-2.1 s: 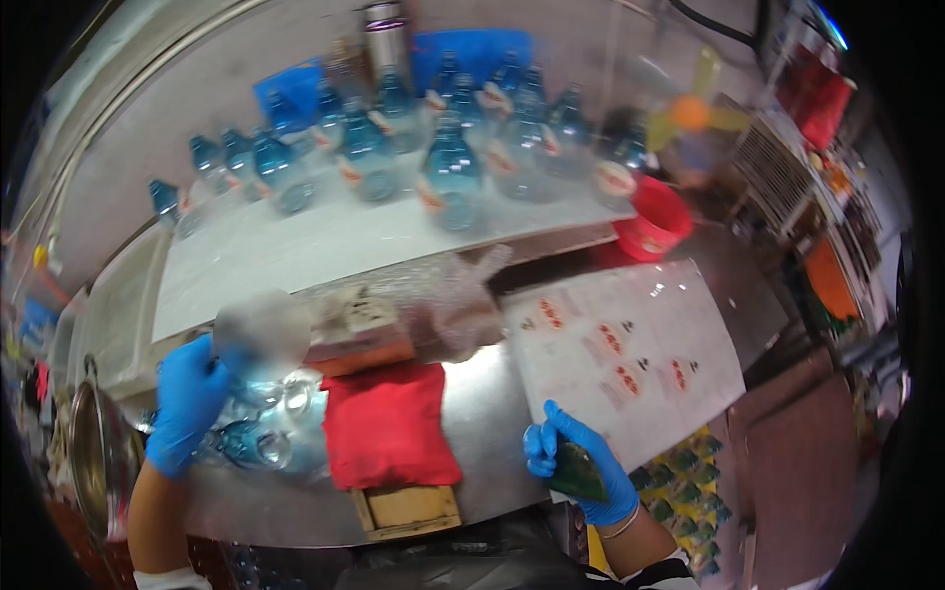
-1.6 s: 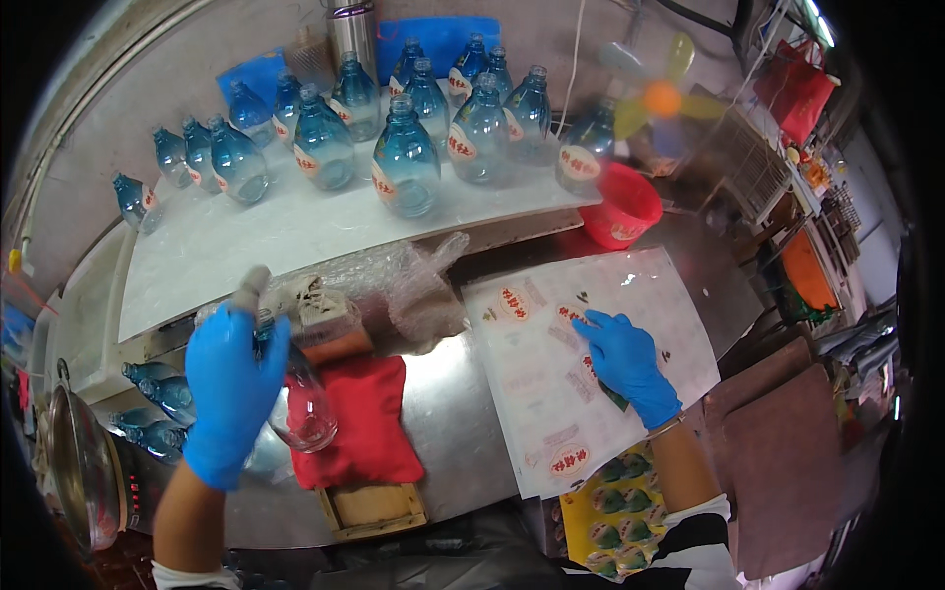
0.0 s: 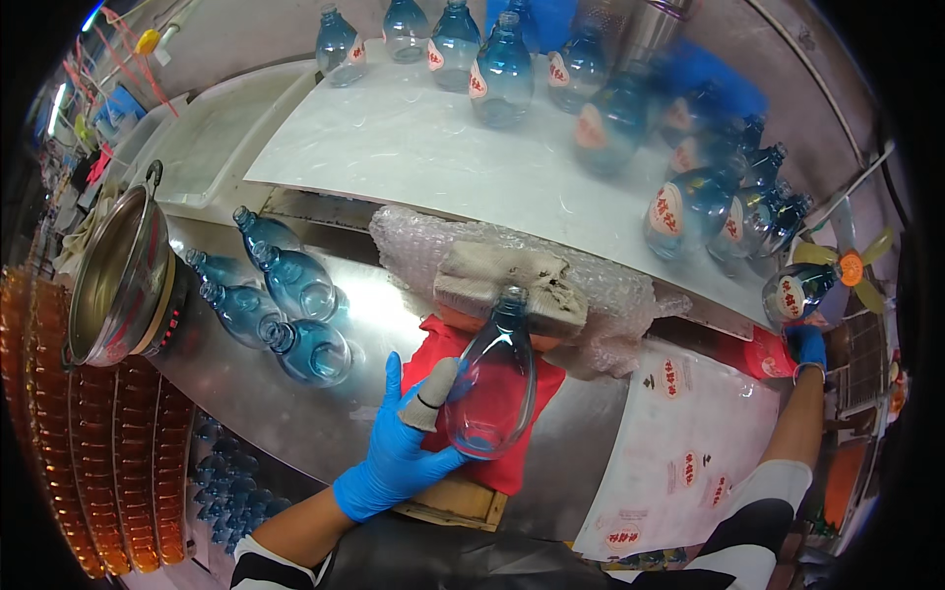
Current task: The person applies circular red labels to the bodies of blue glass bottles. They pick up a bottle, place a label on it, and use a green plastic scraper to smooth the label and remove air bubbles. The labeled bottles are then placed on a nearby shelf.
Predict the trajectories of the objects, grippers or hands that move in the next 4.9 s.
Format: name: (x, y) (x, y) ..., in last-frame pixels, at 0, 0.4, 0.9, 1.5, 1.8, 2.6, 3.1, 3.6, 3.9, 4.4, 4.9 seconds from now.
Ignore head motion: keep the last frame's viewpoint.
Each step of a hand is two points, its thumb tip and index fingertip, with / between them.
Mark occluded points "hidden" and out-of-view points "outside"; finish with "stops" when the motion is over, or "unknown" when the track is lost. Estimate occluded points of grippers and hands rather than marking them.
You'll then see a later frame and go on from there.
green plastic scraper: hidden hidden (572, 469) (570, 421) (562, 441) (540, 487) (537, 487) (562, 471) (540, 459) (549, 453) (513, 487)
round red and white label: hidden hidden (517, 417) (500, 401) (497, 398) (500, 388) (504, 378) (504, 379) (505, 381) (507, 384) (520, 393)
left hand: (476, 448)/(453, 360) (482, 457)/(465, 343) (472, 476)/(478, 326) (482, 433)/(478, 328) (496, 339)/(515, 327) (462, 384)/(486, 324) (470, 426)/(477, 328) (465, 416)/(474, 329) (468, 415)/(475, 331) (474, 425)/(477, 330) (492, 451)/(466, 355)
right hand: (790, 324)/(787, 328) (814, 358)/(819, 350) (532, 396)/(536, 380) (552, 331)/(565, 329) (494, 433)/(537, 422) (534, 416)/(539, 416) (521, 416)/(538, 416) (594, 390)/(566, 399) (569, 448)/(569, 435) (571, 445)/(573, 439) (494, 509)/(479, 496)

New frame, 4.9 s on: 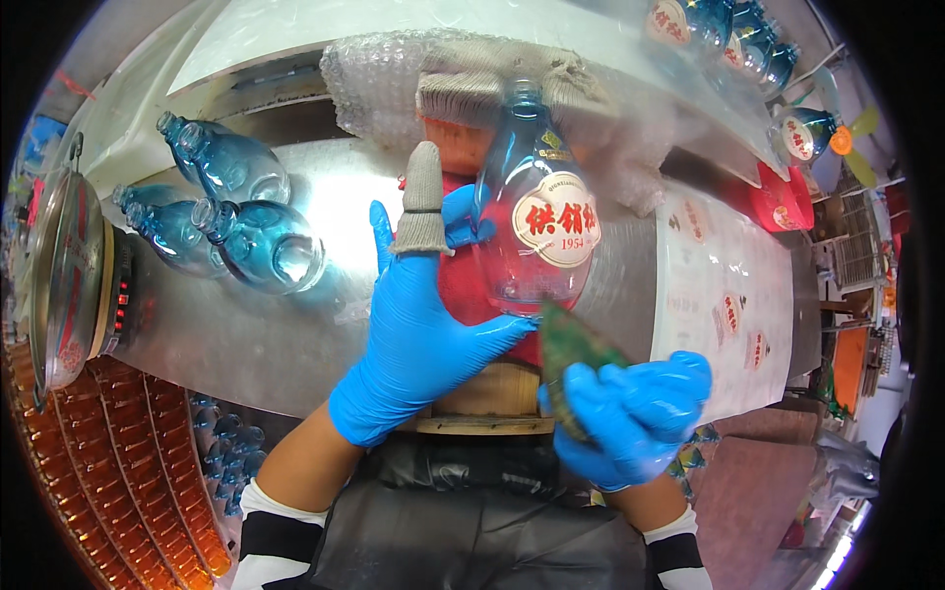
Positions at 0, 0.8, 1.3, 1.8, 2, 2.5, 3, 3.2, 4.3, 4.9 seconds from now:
green plastic scraper: (576, 357) (568, 360) (613, 353) (522, 349) (550, 350) (586, 334) (595, 324) (586, 326) (658, 282) (622, 322)
round red and white label: (557, 220) (526, 228) (538, 226) (541, 224) (542, 225) (522, 234) (520, 243) (530, 237) (533, 255) (526, 252)
left hand: (533, 314)/(468, 191) (507, 311)/(431, 156) (493, 267)/(419, 143) (454, 271)/(415, 164) (469, 321)/(418, 174) (497, 315)/(461, 182) (492, 161)/(503, 164) (549, 137)/(552, 162) (498, 224)/(481, 168) (490, 208)/(480, 164)
right hand: (551, 398)/(540, 378) (578, 388)/(580, 386) (605, 372)/(626, 362) (554, 380)/(506, 378) (557, 401)/(517, 397) (607, 349)/(594, 353) (609, 343)/(611, 338) (585, 359)/(602, 325) (628, 187)/(629, 212) (571, 229)/(583, 248)

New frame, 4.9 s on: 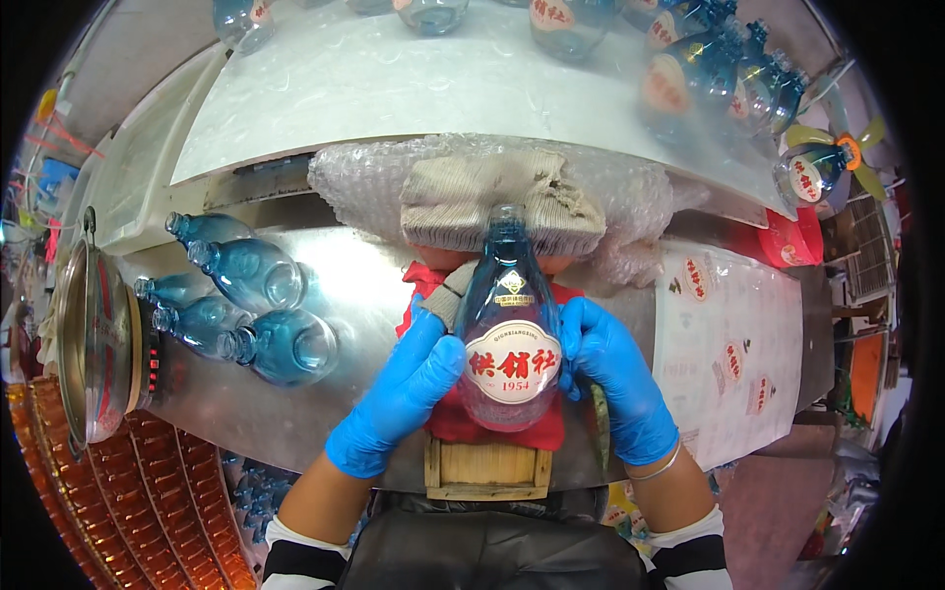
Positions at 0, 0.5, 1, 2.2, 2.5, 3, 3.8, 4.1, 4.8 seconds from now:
blue glass bottle: (509, 333) (513, 336) (518, 334) (525, 327) (530, 327) (526, 329) (513, 329) (508, 331) (496, 327)
green plastic scraper: (600, 420) (595, 417) (587, 430) (649, 311) (554, 334) (606, 420) (622, 425) (618, 421) (635, 358)
round red and white label: (512, 363) (514, 364) (521, 361) (531, 356) (536, 357) (533, 357) (518, 352) (512, 355) (505, 356)
left hand: (474, 343)/(473, 265) (474, 348)/(472, 274) (469, 350)/(476, 275) (543, 432)/(504, 320) (552, 423)/(469, 313) (547, 431)/(462, 325) (491, 431)/(475, 415) (494, 428)/(468, 398) (503, 414)/(531, 383)
right hand: (555, 339)/(569, 348) (559, 323)/(565, 343) (557, 345)/(570, 353) (678, 265)/(650, 265) (577, 375)/(557, 352) (583, 470)/(600, 445) (601, 449)/(638, 420) (601, 447)/(629, 421) (642, 364)/(658, 346)

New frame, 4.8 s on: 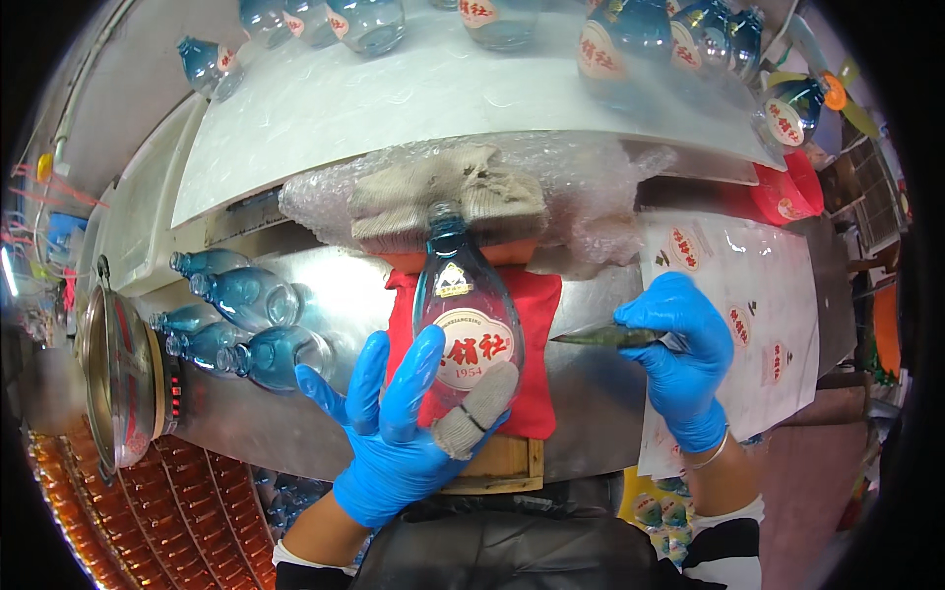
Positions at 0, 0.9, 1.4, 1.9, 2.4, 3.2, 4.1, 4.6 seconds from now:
blue glass bottle: (465, 322) (465, 323) (475, 317) (475, 318) (470, 324) (387, 108) (398, 34) (398, 34)
blue glass bottle: (281, 358) (281, 358) (281, 358) (281, 358) (281, 358) (281, 358) (270, 348) (352, 354)
green plastic scraper: (608, 338) (543, 350) (601, 341) (580, 396) (552, 460) (559, 400) (603, 396) (721, 420)
round red and white label: (472, 348) (464, 346) (475, 340) (485, 342) (484, 345) (419, 152) (426, 48) (426, 48)
left hand: (486, 407)/(497, 372) (476, 397)/(403, 324) (492, 398)/(422, 306) (493, 400)/(415, 313) (418, 353)/(405, 297) (324, 5)/(356, 6) (285, 343)/(235, 314) (344, 353)/(291, 290)
right hand: (619, 343)/(630, 322) (565, 313)/(575, 304) (577, 345)/(592, 330) (582, 419)/(599, 405) (564, 447)/(557, 431) (593, 381)/(568, 365) (637, 312)/(623, 368) (737, 347)/(722, 354)

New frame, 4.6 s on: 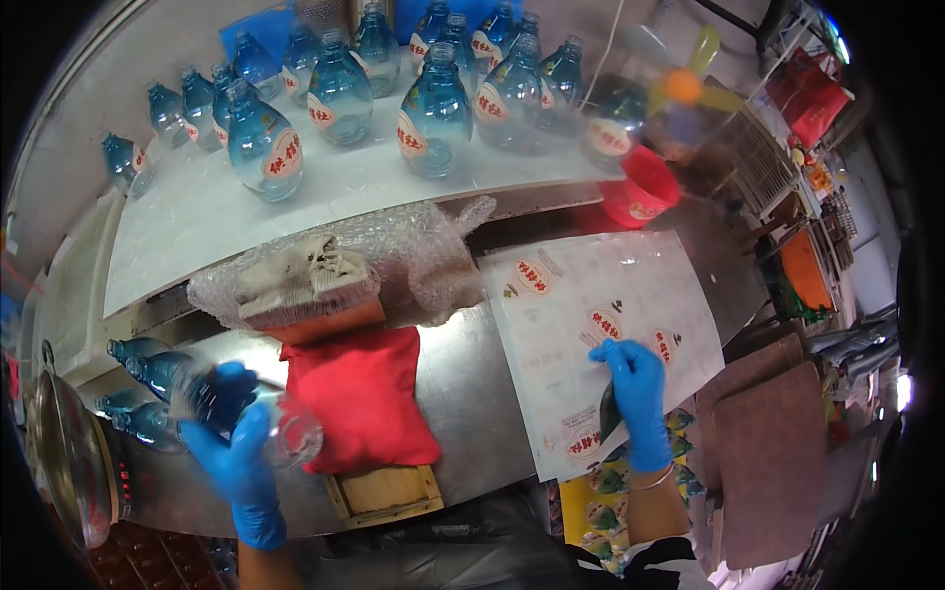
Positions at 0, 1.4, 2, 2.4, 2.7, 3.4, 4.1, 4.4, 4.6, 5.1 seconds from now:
blue glass bottle: (258, 413) (329, 372) (339, 367) (349, 374) (355, 375) (347, 363) (342, 364) stops
green plastic scraper: (608, 412) (672, 243) (680, 268) (685, 283) (599, 350) (434, 435) (425, 385) (420, 452) (420, 458) (430, 442)
round red and white label: (533, 276) (639, 196) (608, 236) (581, 268) (547, 306) (348, 415) (346, 391) (343, 390) (341, 387) (343, 374)
left hand: (250, 409)/(205, 363) (377, 433)/(280, 364) (369, 428)/(282, 357) (383, 440)/(295, 366) (374, 431)/(304, 354) (373, 433)/(300, 347) (340, 414)/(304, 340) (311, 331)/(331, 326) (309, 327)/(330, 325) (308, 399)/(305, 338)
right hand: (602, 345)/(591, 356) (647, 192)/(644, 186) (668, 165)/(667, 163) (678, 221)/(674, 207) (561, 297)/(558, 273) (346, 391)/(344, 377) (355, 314)/(369, 299) (366, 417)/(395, 388) (363, 414)/(393, 388) (378, 393)/(390, 387)

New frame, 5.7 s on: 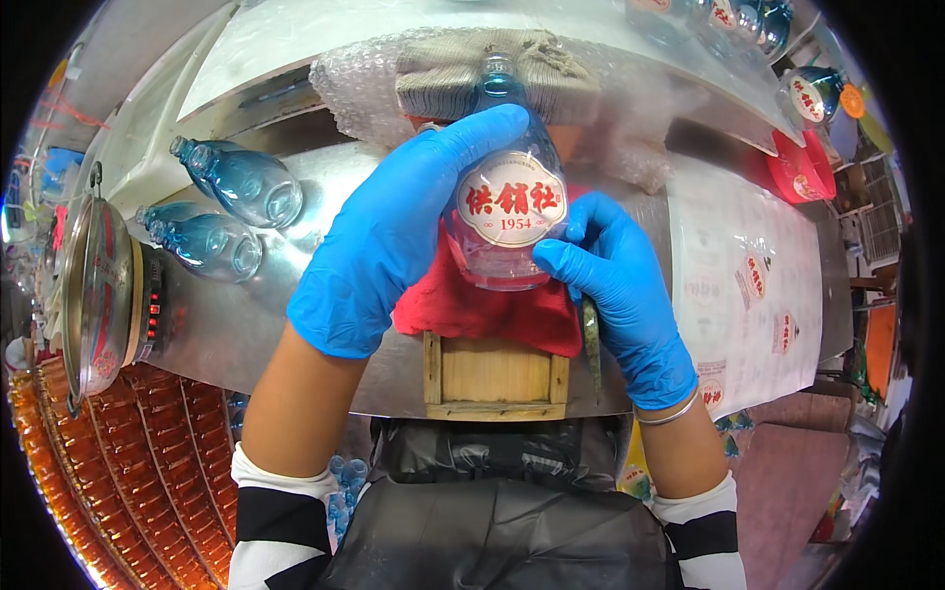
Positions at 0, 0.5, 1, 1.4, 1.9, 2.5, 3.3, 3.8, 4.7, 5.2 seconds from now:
blue glass bottle: (506, 189) (505, 186) (506, 186) (509, 180) (511, 184) (520, 187) (504, 199) (507, 206) stops
green plastic scraper: (591, 336) (603, 336) (606, 328) (572, 295) (607, 284) (532, 323) (581, 311) (668, 250) (614, 281) (598, 303)
round red and white label: (511, 199) (508, 198) (512, 194) (515, 194) (519, 195) (534, 201) (498, 212) (509, 222) (519, 234) (514, 232)
left hand: (502, 124)/(526, 123) (468, 180)/(471, 134) (480, 248)/(460, 155) (488, 246)/(462, 156) (488, 248)/(464, 159) (497, 314)/(453, 159) (488, 299)/(420, 160) (498, 309)/(453, 155) (517, 120)/(537, 154) (512, 123)/(530, 148)
right hand: (534, 253)/(569, 235) (546, 246)/(570, 243) (565, 228)/(568, 240) (593, 273)/(605, 253) (627, 265)/(635, 263) (548, 362)/(505, 361) (601, 344)/(571, 347) (662, 252)/(660, 243) (548, 213)/(576, 209) (540, 224)/(575, 221)

